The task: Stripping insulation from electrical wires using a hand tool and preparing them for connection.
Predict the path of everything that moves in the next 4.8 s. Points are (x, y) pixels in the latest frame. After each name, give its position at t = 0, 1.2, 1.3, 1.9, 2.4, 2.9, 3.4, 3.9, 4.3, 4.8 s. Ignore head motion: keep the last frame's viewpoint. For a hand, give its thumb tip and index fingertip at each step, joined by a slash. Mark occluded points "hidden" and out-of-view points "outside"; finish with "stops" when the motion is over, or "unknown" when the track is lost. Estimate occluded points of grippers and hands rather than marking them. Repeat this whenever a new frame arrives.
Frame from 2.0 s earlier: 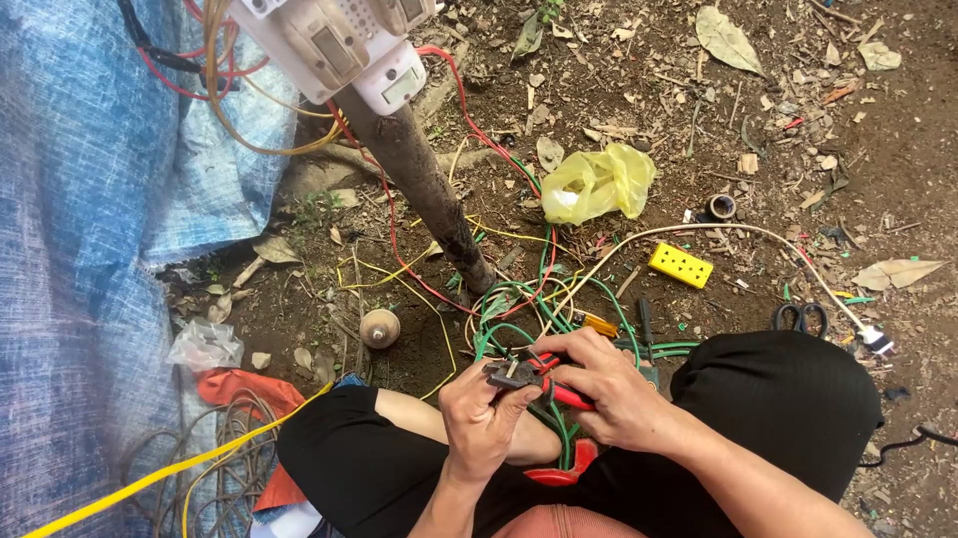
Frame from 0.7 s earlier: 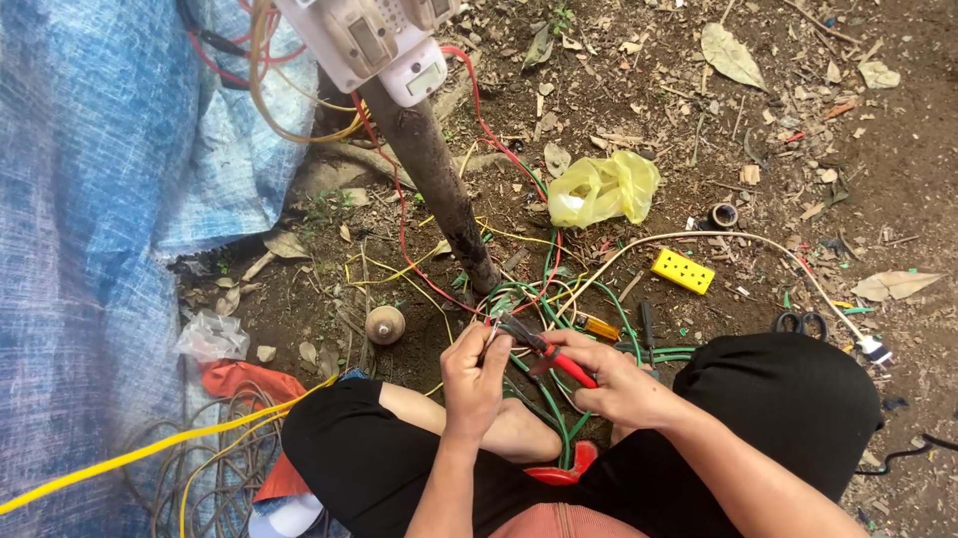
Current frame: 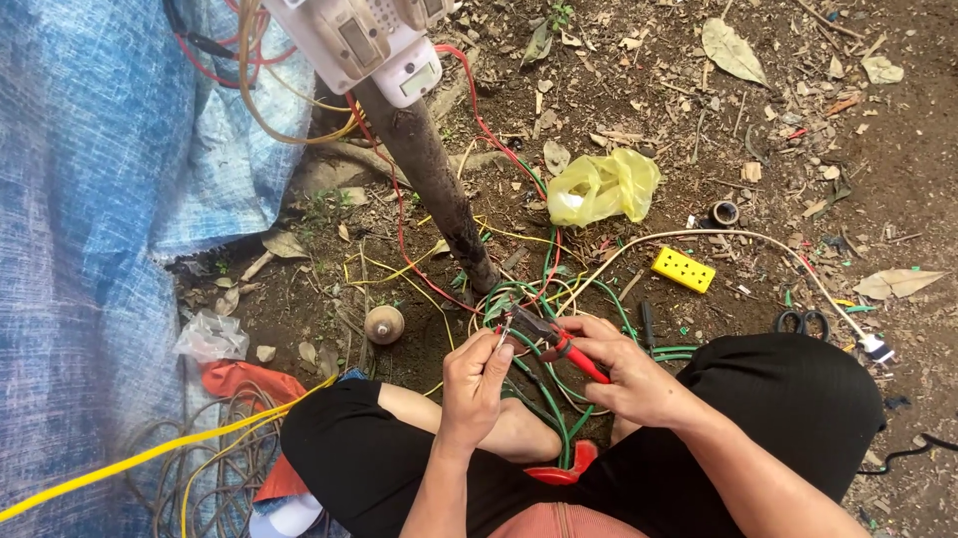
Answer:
red-handled pliers: (563, 342) (550, 336) (550, 335) (554, 326) (551, 324) (561, 326) (571, 327) (581, 318) (577, 320) (573, 317)
green electrical cable: (539, 383) (547, 394) (547, 395) (547, 397) (549, 397) (512, 332) (533, 380) (547, 394) (551, 404) (554, 404)
left hand: (510, 347)/(515, 356) (540, 330)/(499, 369) (536, 325)/(498, 364) (546, 331)/(501, 368) (535, 331)/(520, 353) (463, 328)/(474, 325) (516, 349)/(523, 350) (539, 368)/(546, 367) (555, 389)/(557, 384) (565, 364)/(559, 348)
right hand: (595, 392)/(550, 353) (572, 394)/(558, 385) (564, 390)/(553, 376) (567, 385)/(559, 372) (559, 387)/(550, 369) (578, 392)/(540, 346) (568, 385)/(554, 368) (571, 366)/(566, 366) (572, 369)/(572, 368) (564, 356)/(562, 353)

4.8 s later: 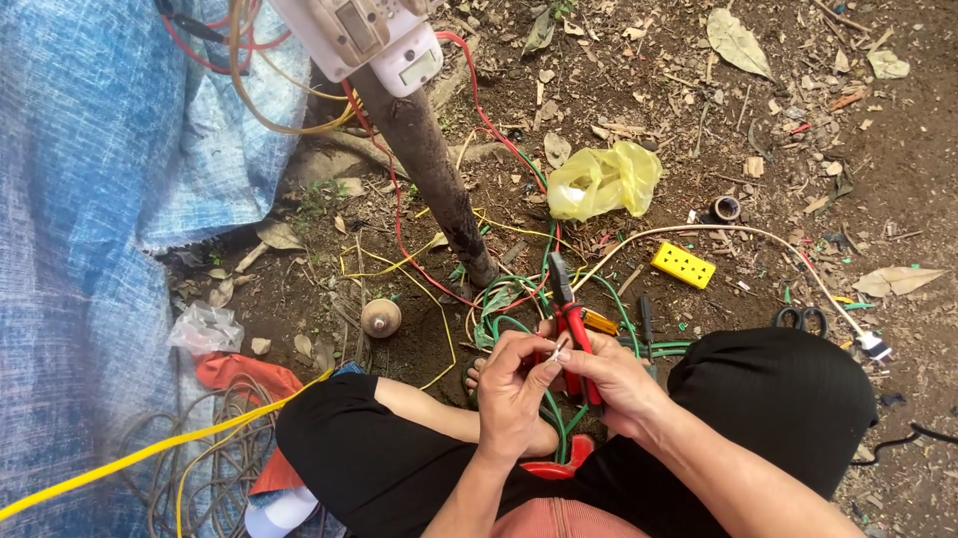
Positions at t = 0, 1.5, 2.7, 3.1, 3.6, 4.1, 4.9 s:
red-handled pliers: (570, 315) (538, 366) (540, 372) stops
green electrical cable: (551, 403) (503, 348) (516, 323) (515, 325) stops
left hand: (562, 363)/(556, 347) (481, 340)/(476, 321) (486, 345)/(481, 346) (491, 354)/(490, 352) (489, 355)/(489, 353) (489, 348)/(484, 323) (484, 362)/(480, 342)
right hand: (561, 355)/(559, 352) (552, 426)/(538, 424) (569, 431)/(532, 423) (571, 432)/(533, 429) (575, 430)/(543, 426) (564, 422)/(545, 421) (562, 431)/(545, 430)

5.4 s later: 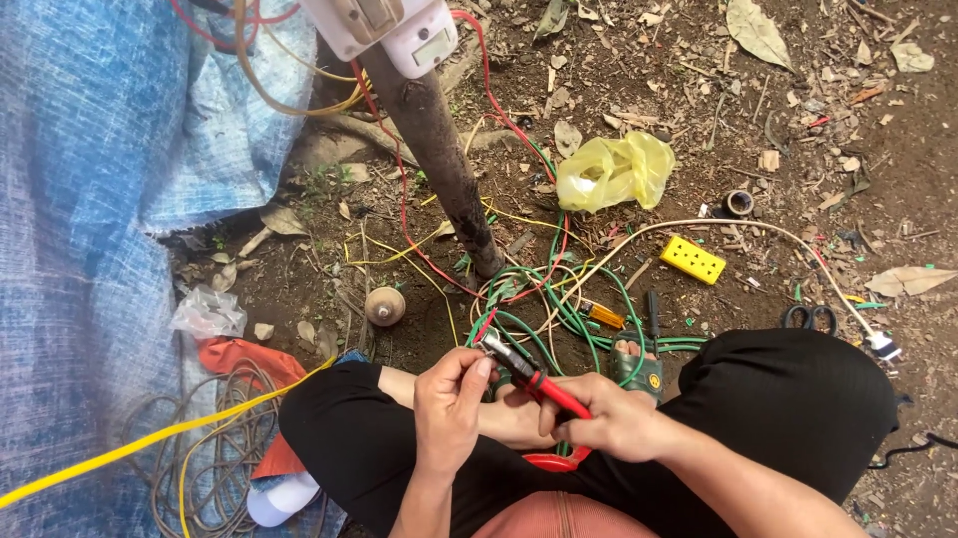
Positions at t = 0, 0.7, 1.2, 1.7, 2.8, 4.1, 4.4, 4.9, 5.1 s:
red-handled pliers: (539, 383) (540, 364) (537, 381) (569, 355) (544, 373) (612, 349) (619, 338) (628, 306) (634, 297)
green electrical cable: (512, 317) (499, 312) (509, 310) (504, 315) (518, 307) (516, 311) (514, 326) (517, 330) (522, 333)
left hand: (488, 366)/(496, 367) (502, 375)/(509, 364) (504, 389)/(511, 379) (499, 385)/(501, 383) (509, 379)/(515, 367) (546, 382)/(559, 366) (560, 377)/(553, 347) (571, 381)/(578, 362) (572, 379)/(569, 382)
right hand: (570, 435)/(551, 437) (558, 395)/(548, 362) (557, 393)/(549, 371) (576, 394)/(556, 382) (549, 393)/(542, 351) (564, 386)/(567, 350) (574, 373)/(571, 360) (594, 355)/(585, 356) (597, 345)/(599, 355)

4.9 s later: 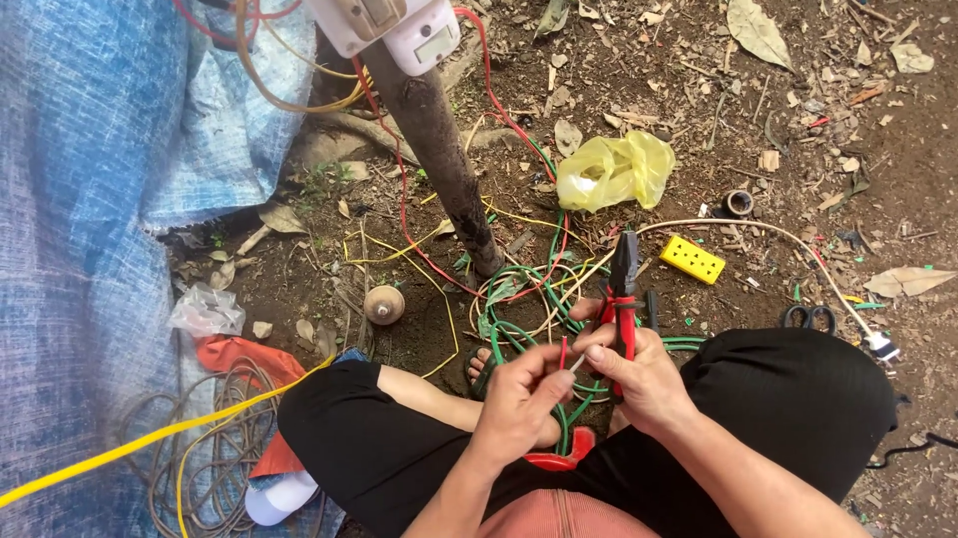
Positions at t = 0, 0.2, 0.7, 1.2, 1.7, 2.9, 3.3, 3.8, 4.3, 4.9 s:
red-handled pliers: (623, 305) (628, 295) (612, 290) (623, 299) (630, 322) (621, 298) (637, 288) stops
green electrical cable: (512, 329) (518, 332) (509, 328) (507, 334) (509, 324) (484, 341) (523, 378) (513, 374) (511, 365) (504, 368)
orange cloth: (268, 374) (268, 374) (268, 374) (268, 374) (268, 374) (268, 374) (268, 374) (268, 374) (269, 406) (284, 414)
left hand: (566, 379)/(573, 361) (567, 378)/(564, 381) (551, 367)/(551, 366) (556, 368)/(560, 375) (563, 375)/(569, 392) (568, 373)/(565, 378) (405, 437)/(417, 435) (349, 457)/(318, 438) (287, 427)/(285, 416) (253, 462)/(242, 454)
right hand: (589, 354)/(580, 355) (592, 343)/(594, 354) (581, 356)/(570, 330) (584, 349)/(585, 353) (583, 379)/(583, 372) (594, 344)/(585, 347) (602, 333)/(604, 343) (601, 324)/(605, 334) (602, 323)/(601, 329) (592, 329)/(596, 342)

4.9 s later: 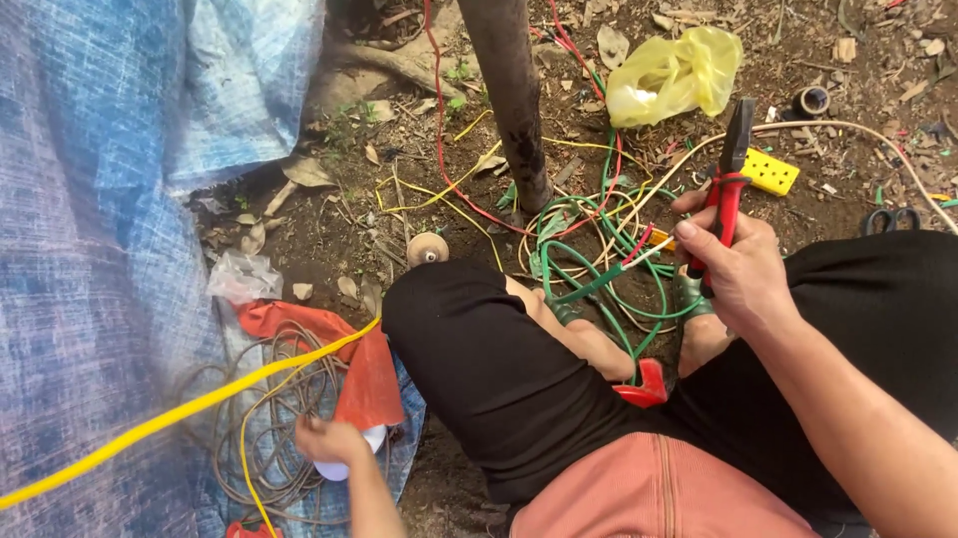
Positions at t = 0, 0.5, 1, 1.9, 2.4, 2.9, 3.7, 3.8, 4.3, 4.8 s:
coil of grey cable: (277, 418) (277, 418) (269, 416) (252, 430) (287, 367) (315, 386) (315, 386) (312, 390) (341, 376) (318, 387)
white light bulb: (344, 456) (344, 456) (315, 443) (236, 335) (230, 359) (243, 360) stops
left hand: (313, 423)/(302, 417) (402, 420)/(378, 408) (363, 430)/(367, 429) (203, 480)/(204, 485) (221, 333)/(233, 329) (286, 416)/(279, 411) (340, 439)/(366, 435) (350, 434)/(354, 426) (427, 390)/(416, 381) (337, 497)/(319, 484)
right hand: (683, 233)/(688, 246) (671, 229)/(678, 245) (683, 235)/(687, 244) (688, 235)/(688, 242) (685, 229)/(688, 236) (699, 225)/(702, 227) stops

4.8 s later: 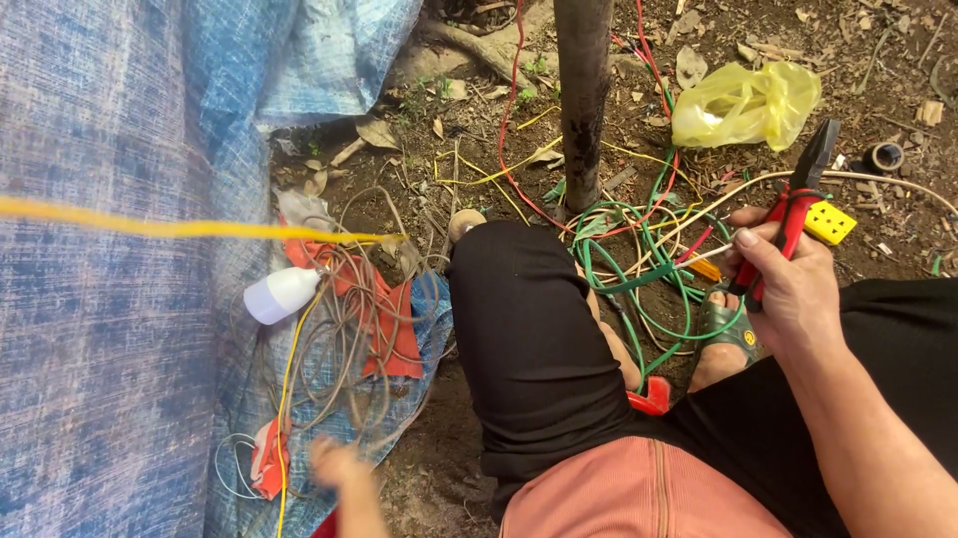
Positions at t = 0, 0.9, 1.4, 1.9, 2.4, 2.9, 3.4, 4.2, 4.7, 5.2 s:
red-handled pliers: (798, 199) (792, 199) (787, 193) (774, 200) (780, 195) (749, 197) (703, 222) (701, 237) (705, 247) (698, 234)
green electrical cable: (632, 281) (639, 270) (636, 264) (644, 268) (665, 246) (690, 194) (685, 142) (677, 118) stops
coil of grey cable: (341, 336) (329, 343) (338, 339) (358, 356) (346, 351) (398, 283) (427, 250) (434, 246) (440, 252) (446, 256)
left hand: (335, 446)/(321, 430) (418, 263)/(398, 251) (299, 379)/(310, 373) (437, 440)/(439, 422) (553, 261)/(500, 271) (626, 266)/(616, 198) (639, 266)/(655, 262) (636, 298)/(641, 285) (669, 322)/(662, 318) (665, 321)/(671, 321)
right hand: (744, 241)/(748, 245) (741, 242)/(740, 246) (738, 238)/(741, 244) (725, 245)/(727, 253) (729, 239)/(732, 255) (704, 247)/(709, 256) (671, 269)/(674, 277) (673, 287)/(653, 267) (674, 299)/(676, 303) (673, 288)/(680, 294)

